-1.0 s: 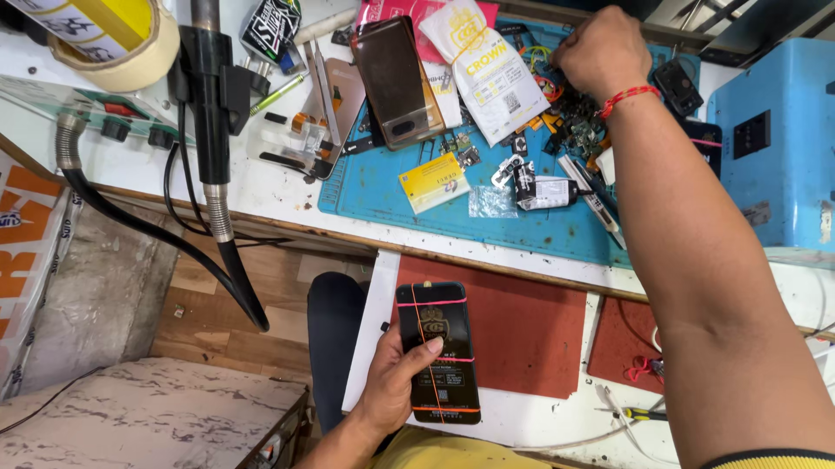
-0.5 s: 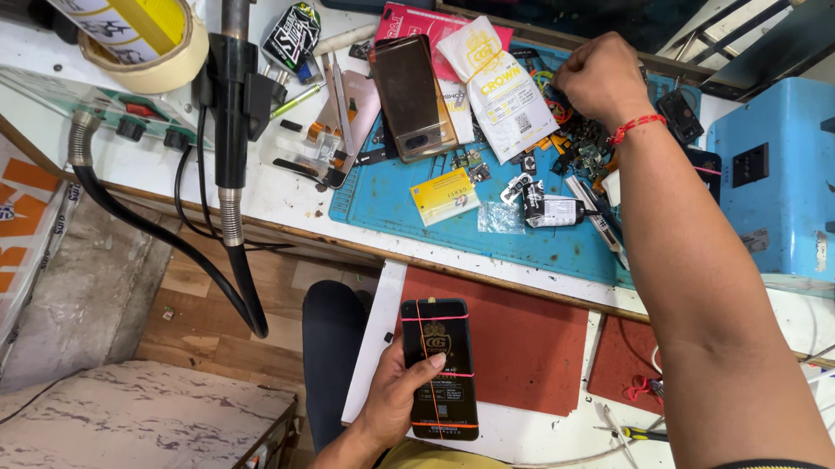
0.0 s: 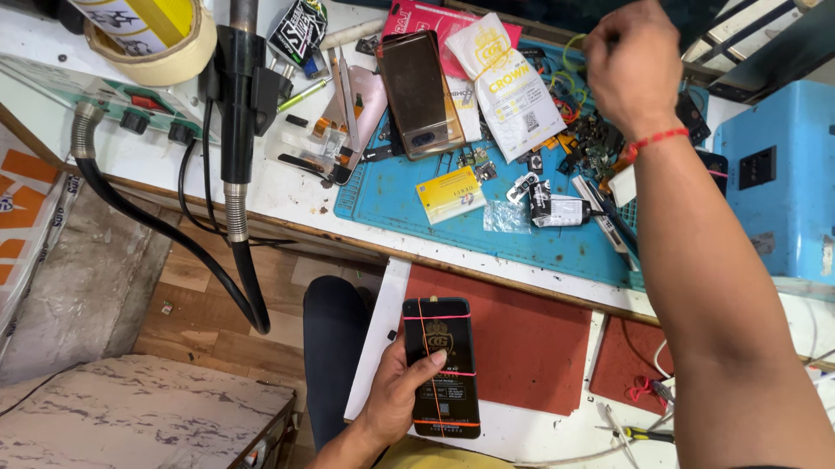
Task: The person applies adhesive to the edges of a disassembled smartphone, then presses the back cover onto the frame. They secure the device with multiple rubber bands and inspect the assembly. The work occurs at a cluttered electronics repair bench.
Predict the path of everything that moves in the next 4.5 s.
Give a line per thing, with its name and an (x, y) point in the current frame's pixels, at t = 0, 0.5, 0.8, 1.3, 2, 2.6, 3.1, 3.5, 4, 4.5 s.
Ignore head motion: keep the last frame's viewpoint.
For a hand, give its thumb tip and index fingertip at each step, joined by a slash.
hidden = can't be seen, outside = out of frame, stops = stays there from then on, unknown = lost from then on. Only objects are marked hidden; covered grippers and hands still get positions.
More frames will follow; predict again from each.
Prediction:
black smartphone wrapped in rubber bands: (441, 367) (478, 411) outside (449, 425) (460, 399) outside outside (460, 455) (465, 454) (451, 433)
yellow rubber band: (571, 52) (543, 271) (525, 406) (506, 409) (470, 400) outside outside (472, 456) (477, 455) (466, 432)
left hand: (441, 357)/(450, 347) (472, 400)/(488, 380) (412, 452)/(436, 413) (450, 416)/(453, 383) (446, 390)/(475, 376) (452, 447)/(526, 455) outside/(522, 463) (410, 415)/(491, 414) (416, 410)/(501, 420) (397, 407)/(471, 389)
right hand: (599, 50)/(599, 55) (519, 390)/(516, 377) (627, 387)/(630, 375) (562, 464)/(518, 403) outside/(507, 447) (548, 418)/(518, 420) outside/(504, 440) (531, 464)/(517, 445) (519, 463)/(506, 449) outside

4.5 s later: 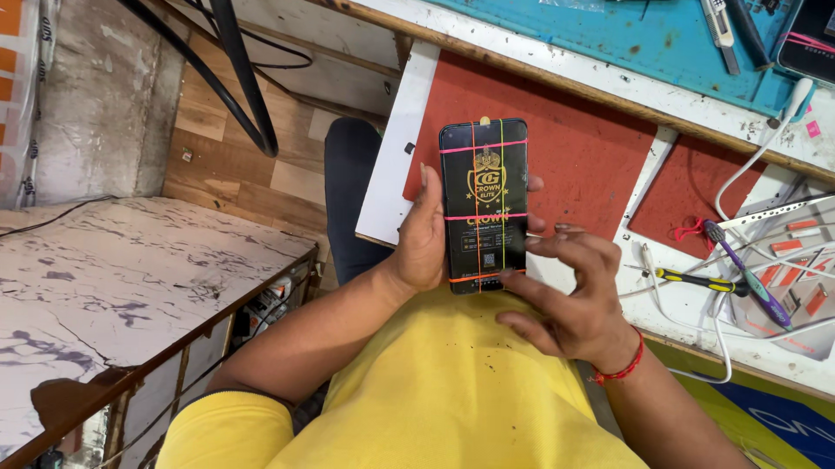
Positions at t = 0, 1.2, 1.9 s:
black smartphone wrapped in rubber bands: (484, 205) (491, 219) (547, 175)
yellow rubber band: (502, 203) (508, 219) (550, 164)
left hand: (418, 163)/(514, 157) (426, 170)/(526, 182) (476, 168)/(482, 144)
right hand: (500, 313)/(509, 278) (546, 286)/(569, 238) (587, 236)/(585, 132)

